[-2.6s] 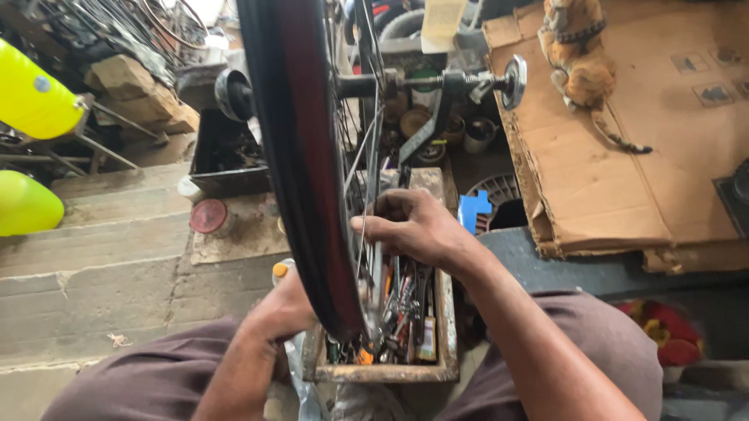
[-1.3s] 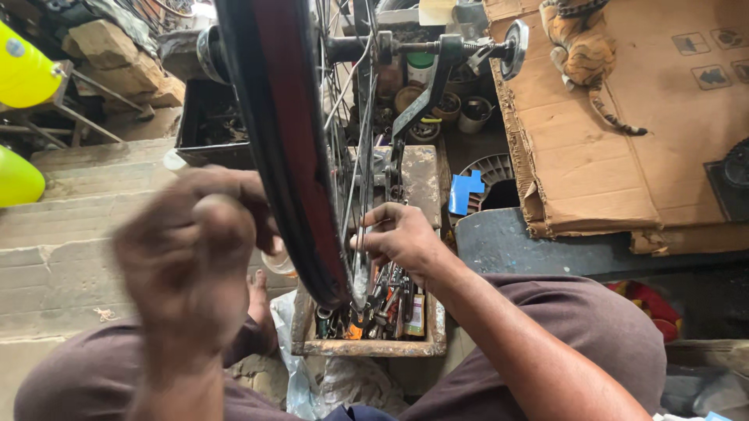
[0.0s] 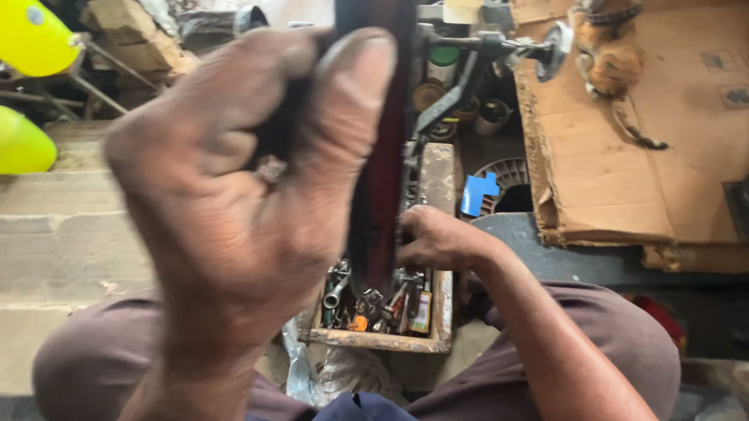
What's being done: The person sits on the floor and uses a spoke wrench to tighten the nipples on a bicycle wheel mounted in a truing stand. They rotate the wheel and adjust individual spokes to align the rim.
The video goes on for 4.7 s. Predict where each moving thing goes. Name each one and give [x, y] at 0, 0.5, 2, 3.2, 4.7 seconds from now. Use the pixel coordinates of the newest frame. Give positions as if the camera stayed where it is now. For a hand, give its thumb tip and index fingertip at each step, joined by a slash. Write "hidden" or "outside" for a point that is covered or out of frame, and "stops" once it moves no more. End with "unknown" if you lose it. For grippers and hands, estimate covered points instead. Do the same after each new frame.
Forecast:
bicycle wheel with black rim and red rim tape: [384, 152] [380, 157] [361, 134] [359, 136] [389, 134]
round metal spoke wrench: hidden [437, 207] [400, 228] [401, 225] [378, 232]
left hand: [348, 59]/[370, 110] [379, 53]/[368, 99] [370, 294]/[366, 274] [363, 254]/[342, 243] [338, 99]/[332, 91]
right hand: [391, 267]/[376, 253] [441, 214]/[430, 189] [409, 225]/[401, 219] [405, 223]/[400, 219] [374, 242]/[360, 229]

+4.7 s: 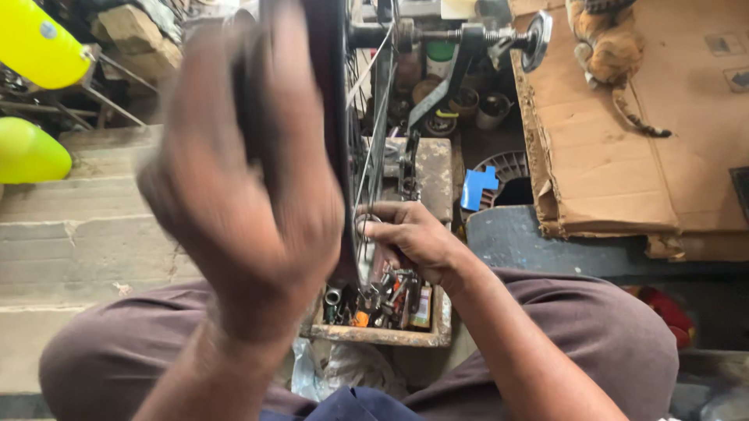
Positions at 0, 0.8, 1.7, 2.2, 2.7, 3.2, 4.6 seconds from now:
bicycle wheel with black rim and red rim tape: [337, 123] [322, 110] [324, 103] [323, 106] [337, 123] [339, 130] [335, 73]
left hand: [280, 90]/[281, 84] [302, 154]/[309, 139] [295, 130]/[300, 129] [300, 154]/[301, 126] [291, 114]/[290, 93] [289, 114]/[292, 97] [353, 119]/[260, 17]
right hand: [363, 236]/[351, 224] [361, 234]/[372, 217] [379, 216]/[366, 212] [364, 238]/[375, 232] [349, 241]/[349, 229] [368, 234]/[364, 221] [377, 220]/[364, 207]

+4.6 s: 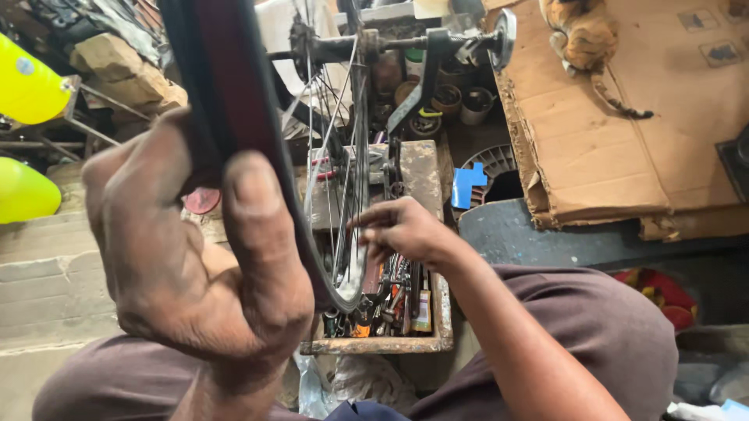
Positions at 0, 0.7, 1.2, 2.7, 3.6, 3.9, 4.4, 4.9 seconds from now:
bicycle wheel with black rim and red rim tape: [263, 117] [266, 147] [295, 255] [237, 36] [271, 147] [275, 155] [296, 259] [311, 270]
round metal spoke wrench: [360, 234] [355, 252] [350, 268] hidden hidden hidden [353, 266] [385, 218]
left hand: [286, 163]/[175, 67] [371, 208]/[241, 142] [321, 25]/outside [341, 79]/outside [365, 217]/[262, 138] [367, 223]/[267, 161] [325, 97]/outside [317, 71]/outside
right hand: [362, 233]/[349, 221] [362, 240]/[378, 241] [349, 272]/[327, 259] [352, 271]/[337, 270] [366, 245]/[373, 235] [366, 254]/[373, 240] [339, 279]/[328, 271] [387, 204]/[378, 196]

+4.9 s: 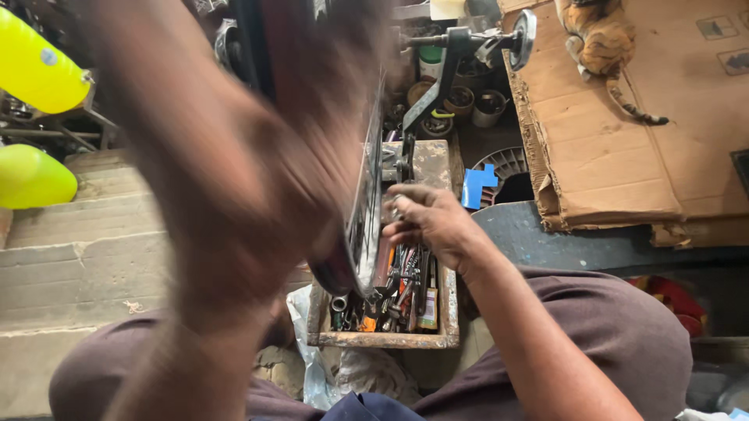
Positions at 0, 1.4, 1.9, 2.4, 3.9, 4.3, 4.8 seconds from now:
bicycle wheel with black rim and red rim tape: [345, 240] [289, 87] [321, 198] [313, 200] [289, 112] [304, 164] [312, 188]
round metal spoke wrench: [398, 212] [371, 232] [365, 246] [372, 228] [365, 245] [369, 237] [372, 234]
left hand: [363, 53]/outside [326, 94]/outside outside outside outside outside outside
right hand: [401, 198]/[391, 190] [360, 238]/[368, 222] [369, 241]/[359, 229] [369, 230]/[362, 214] [363, 238]/[351, 233] [359, 249]/[367, 231] [365, 237]/[373, 216]

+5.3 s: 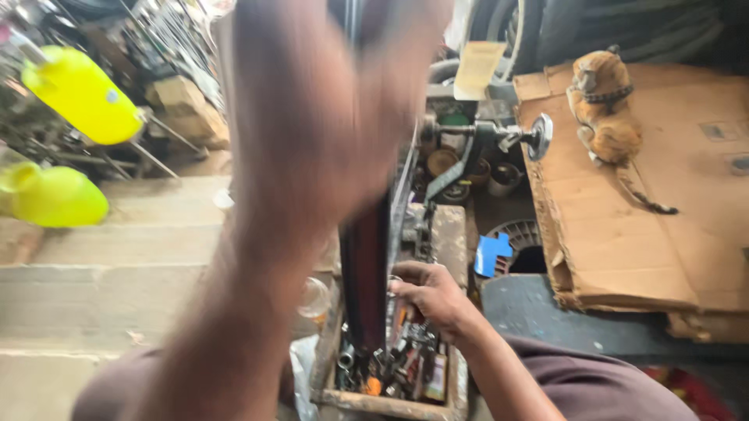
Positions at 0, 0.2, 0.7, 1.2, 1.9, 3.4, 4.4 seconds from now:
bicycle wheel with black rim and red rim tape: [369, 240] [375, 96] [374, 164] [365, 189] [371, 201] [386, 205] [366, 227]
round metal spoke wrench: [394, 284] [394, 292] [401, 286] [442, 255] [414, 288] [414, 289] [408, 276]
left hand: outside [416, 75]/outside outside [347, 293]/[346, 274] [369, 349]/[368, 335] [362, 359]/[374, 340] [372, 324]/[355, 314]
right hand: [389, 289]/[382, 278] [388, 295]/[393, 277] [396, 293]/[391, 274] [450, 247]/[440, 240] [417, 282]/[412, 277] [413, 281]/[409, 277] [410, 272]/[406, 265]

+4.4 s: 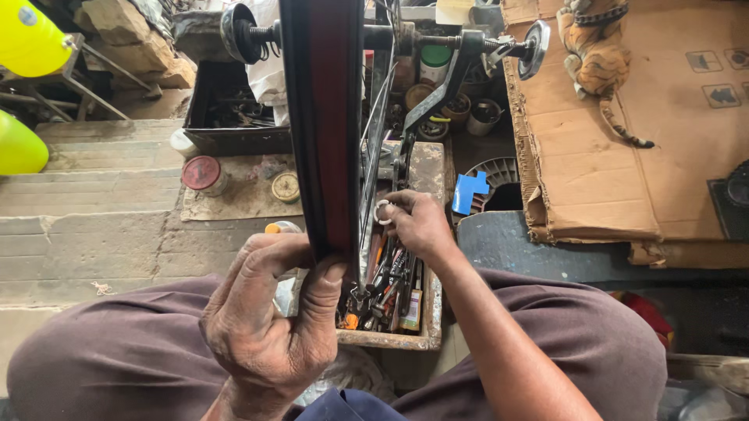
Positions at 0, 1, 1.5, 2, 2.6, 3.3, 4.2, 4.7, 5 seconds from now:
bicycle wheel with black rim and red rim tape: [330, 134] [347, 101] [334, 84] [336, 84] [332, 124] [321, 133] [344, 99] [358, 112] [340, 87]
round metal spoke wrench: [384, 212] [380, 236] hidden hidden [371, 241] [370, 233] hidden hidden hidden
left hand: [341, 250]/[320, 239] [344, 277]/[330, 239] [327, 200]/[282, 125] [323, 189]/[286, 111] [337, 239]/[317, 179] [344, 275]/[336, 256] [336, 246]/[326, 198] [345, 272]/[341, 246] [325, 184]/[333, 147]
right hand: [387, 207]/[382, 200] [358, 241]/[364, 227] [362, 242]/[350, 239] [358, 259]/[349, 258] [355, 245]/[348, 231] [369, 232]/[365, 224] [358, 256]/[349, 254] [355, 244]/[360, 238] [371, 265]/[352, 243]

